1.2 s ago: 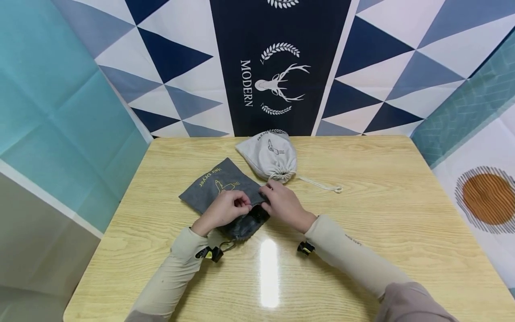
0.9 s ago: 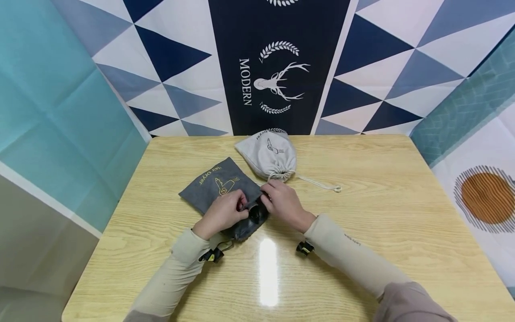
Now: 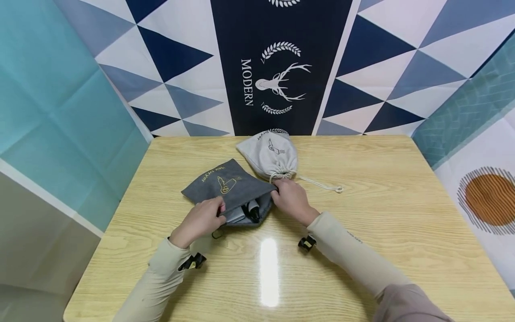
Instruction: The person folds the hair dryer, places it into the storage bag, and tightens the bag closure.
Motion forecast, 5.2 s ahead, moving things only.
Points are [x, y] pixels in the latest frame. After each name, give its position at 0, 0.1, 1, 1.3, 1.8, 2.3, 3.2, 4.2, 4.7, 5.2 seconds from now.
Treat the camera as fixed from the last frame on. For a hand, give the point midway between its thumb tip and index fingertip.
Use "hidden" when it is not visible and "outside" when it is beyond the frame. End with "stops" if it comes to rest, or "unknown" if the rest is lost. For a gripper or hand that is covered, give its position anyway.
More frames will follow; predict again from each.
dark gray drawstring bag: [230, 192] [230, 192] [229, 192] [230, 192] [229, 195] [230, 194] [230, 194] [231, 192] [226, 181] [225, 183]
left hand: [231, 216] [228, 217] [224, 208] [226, 211] [223, 223] [223, 227] [217, 228] [210, 217] [189, 200] [190, 199]
right hand: [282, 190] [279, 187] [271, 194] [271, 196] [274, 196] [275, 196] [282, 210] [290, 202] [309, 188] [312, 190]

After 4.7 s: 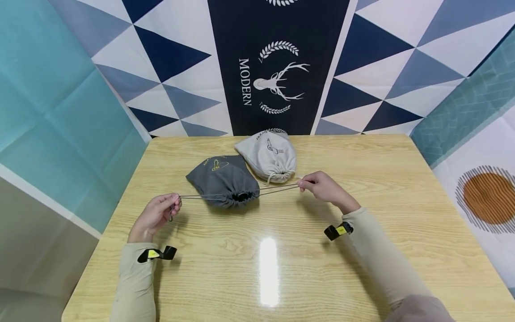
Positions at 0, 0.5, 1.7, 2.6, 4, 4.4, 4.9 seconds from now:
dark gray drawstring bag: [224, 181] [224, 183] [226, 181] [223, 173] stops
left hand: [187, 200] [188, 200] [195, 191] [175, 178] [180, 189] stops
right hand: [308, 188] [310, 189] [317, 169] [306, 178] [322, 177] [326, 183] [329, 186]

